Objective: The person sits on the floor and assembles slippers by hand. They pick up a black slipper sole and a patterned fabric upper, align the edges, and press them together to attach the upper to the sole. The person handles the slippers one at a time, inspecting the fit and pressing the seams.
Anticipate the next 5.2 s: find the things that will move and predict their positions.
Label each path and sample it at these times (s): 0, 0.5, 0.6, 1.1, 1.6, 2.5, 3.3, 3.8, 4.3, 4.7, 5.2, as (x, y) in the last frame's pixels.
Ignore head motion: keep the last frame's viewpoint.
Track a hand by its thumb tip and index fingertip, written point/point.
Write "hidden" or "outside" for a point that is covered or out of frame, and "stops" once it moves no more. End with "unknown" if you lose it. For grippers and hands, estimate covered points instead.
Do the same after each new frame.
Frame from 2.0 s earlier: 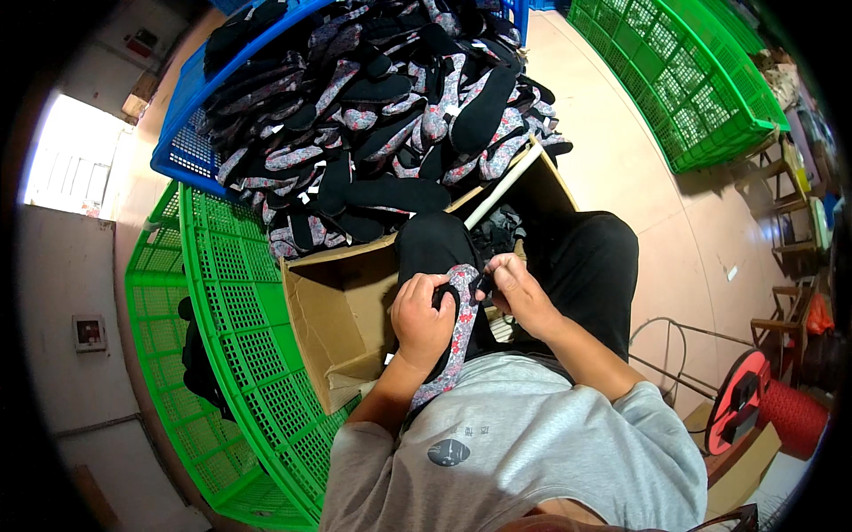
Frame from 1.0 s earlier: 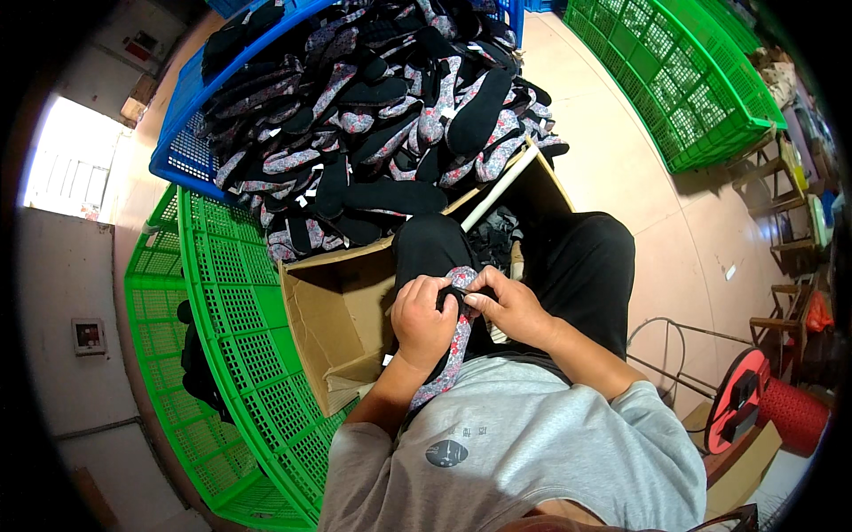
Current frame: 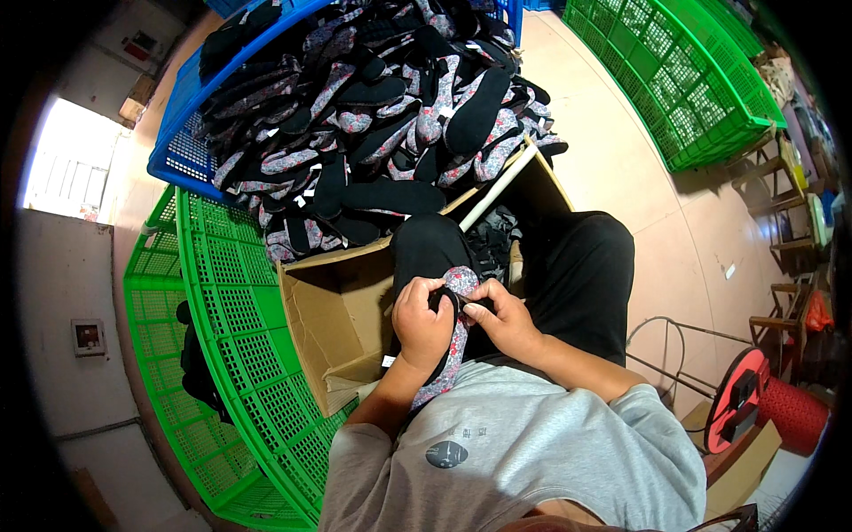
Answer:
small dark thread snips: (477, 302) (475, 301) (479, 300) (477, 302) (477, 301) (500, 278) (489, 285) (486, 275) (504, 254) (482, 278) (517, 259)
right hand: (467, 308)/(471, 300) (466, 306)/(469, 299) (467, 303)/(469, 298) (468, 308)/(469, 302) (467, 306)/(468, 300) (481, 274)/(481, 275) (471, 286)/(476, 282) (470, 275)/(471, 271) (497, 258)/(496, 249) (468, 286)/(465, 273) (500, 261)/(507, 259)

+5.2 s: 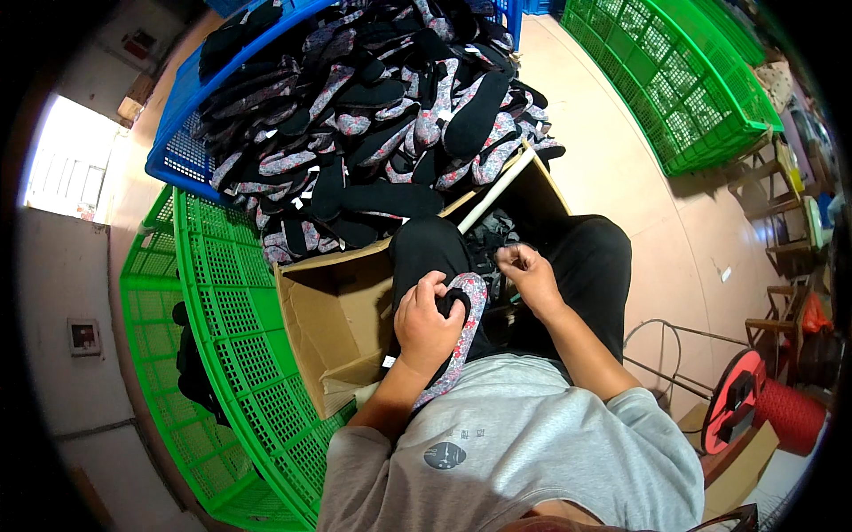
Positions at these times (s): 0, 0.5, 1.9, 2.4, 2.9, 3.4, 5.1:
black and floral fabric slipper: (463, 340) (464, 340) (467, 309) (474, 306) (461, 329) (449, 341) (438, 304)
small dark thread snips: (515, 262) (523, 247) (491, 242) (498, 242) (495, 274) (488, 285) (483, 292)
left hand: (453, 300)/(441, 277) (453, 300)/(441, 277) (468, 279)/(461, 261) (458, 263)/(457, 225) (447, 305)/(459, 278) (450, 313)/(456, 310) (443, 280)/(437, 291)
right hand: (498, 264)/(505, 262) (515, 259)/(514, 237) (490, 268)/(479, 223) (491, 257)/(481, 220) (497, 289)/(474, 272) (480, 303)/(467, 294) (459, 312)/(465, 293)

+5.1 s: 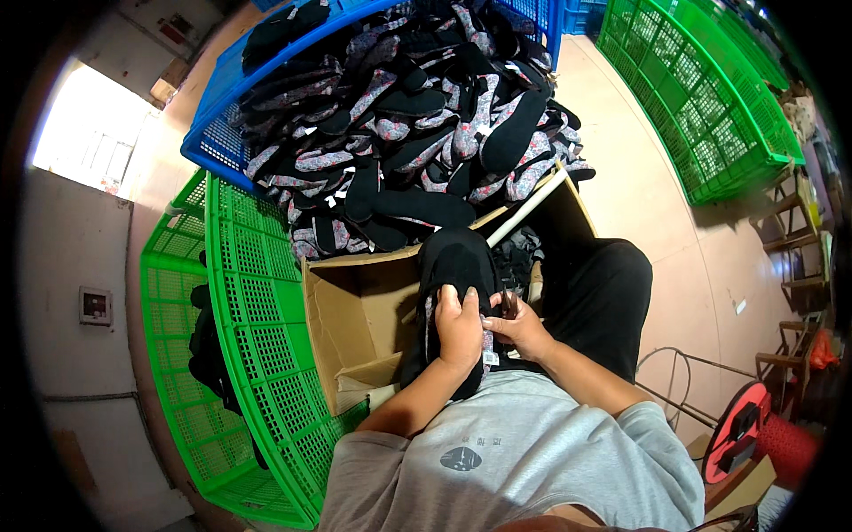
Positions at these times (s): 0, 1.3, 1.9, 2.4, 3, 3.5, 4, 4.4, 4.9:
small dark thread snips: (509, 305) (509, 312) (509, 313) (509, 311) (505, 285) (494, 281) (503, 279) stops
left hand: (471, 290)/(463, 300) (455, 286)/(459, 275) (466, 283)/(467, 277) (464, 275)/(460, 271) (469, 268)/(465, 265) (475, 265)/(471, 262) (447, 237)/(443, 237) (402, 249)/(400, 250) (391, 278)/(389, 274)
right hand: (484, 322)/(491, 304) (489, 322)/(497, 311) (490, 322)/(500, 311) (491, 325)/(500, 309) (502, 294)/(504, 278) (491, 289)/(499, 278) (498, 287)/(498, 282) stops

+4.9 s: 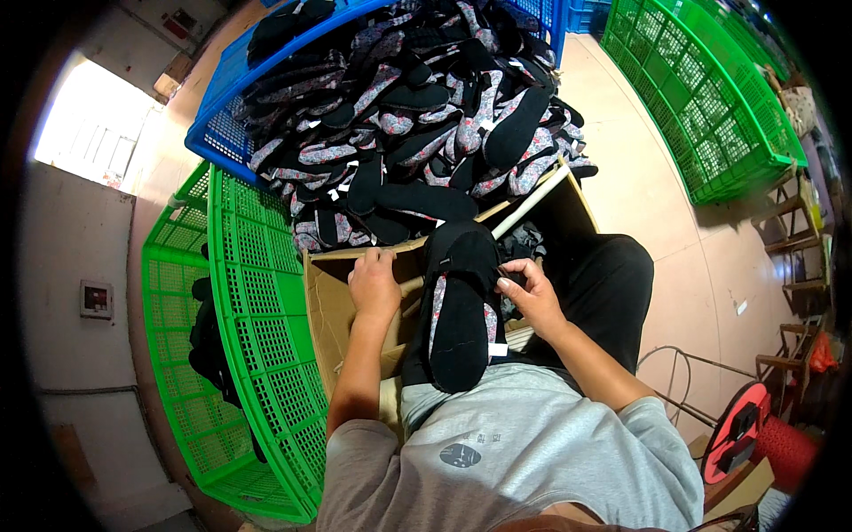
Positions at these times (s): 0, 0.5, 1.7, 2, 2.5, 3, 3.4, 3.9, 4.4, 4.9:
black and floral fabric slipper: (463, 311) (465, 312) (461, 289) (458, 296) (462, 292) stops
small dark thread snips: (507, 275) (507, 276) (518, 281) (531, 300) (538, 294) (538, 285) (540, 311) (516, 323) stops
left hand: (393, 271)/(391, 266) (457, 281)/(455, 262) (414, 259)/(404, 245) (404, 287)/(383, 269) (496, 322)/(490, 313) (507, 301)/(503, 301) stops
right hand: (500, 283)/(502, 272) (500, 283)/(499, 268) (501, 288)/(504, 274) (510, 311)/(510, 292) (515, 301)/(516, 284) (522, 287)/(517, 280) (543, 317)/(540, 306) (513, 329)/(520, 323) (510, 327)/(516, 323) (511, 326)/(513, 323)

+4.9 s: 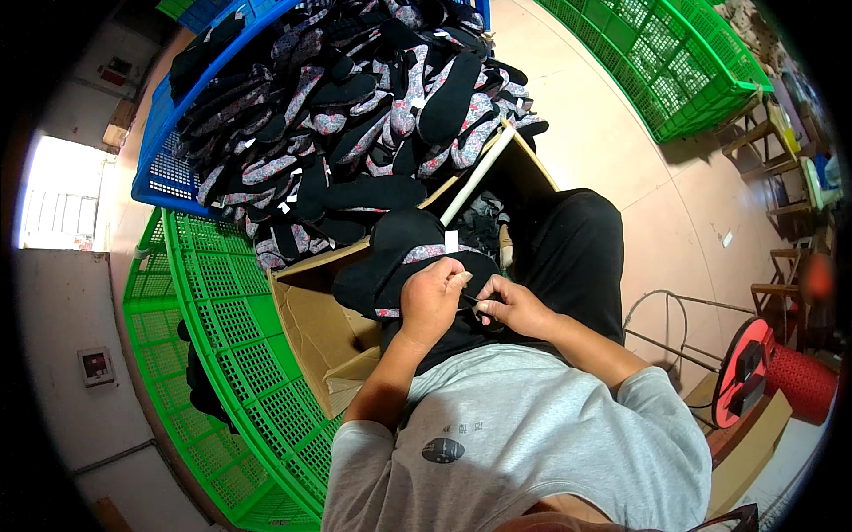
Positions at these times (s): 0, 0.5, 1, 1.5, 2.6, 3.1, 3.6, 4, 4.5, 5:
small dark thread snips: (481, 301) (504, 258) (503, 271) (505, 271) (492, 242) (489, 237) (492, 235) (492, 236) (509, 229) (500, 258)
left hand: (465, 276)/(460, 277) (453, 268)/(454, 271) (467, 236)/(455, 223) (469, 246)/(463, 246) (460, 236)/(458, 236) (463, 238)/(463, 233) (467, 250)/(466, 241) (473, 253)/(467, 250) (467, 251)/(464, 251) (465, 249)/(462, 248)
right hand: (479, 306)/(481, 303) (487, 275)/(494, 254) (483, 287)/(485, 269) (485, 288)/(485, 270) (477, 253)/(475, 240) (471, 243)/(475, 243) (475, 237)/(480, 242) (475, 240)/(479, 245) (501, 234)/(489, 239) (496, 264)/(495, 259)

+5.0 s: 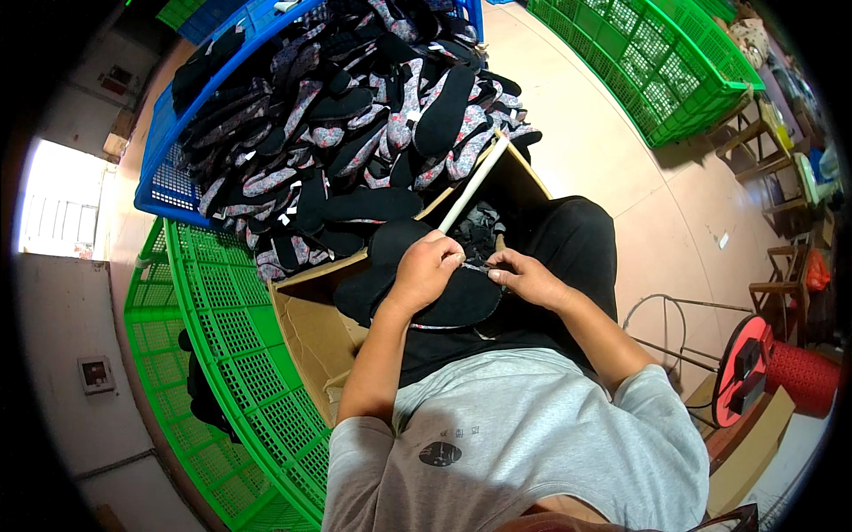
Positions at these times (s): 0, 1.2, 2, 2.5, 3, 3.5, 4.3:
small dark thread snips: (495, 266) (476, 265) (472, 262) (473, 265) stops
right hand: (491, 272)/(491, 267) (482, 270)/(477, 261) (478, 269)/(474, 259) (474, 277)/(471, 266) (469, 277)/(465, 267) (468, 278)/(463, 268) (478, 279)/(472, 266)

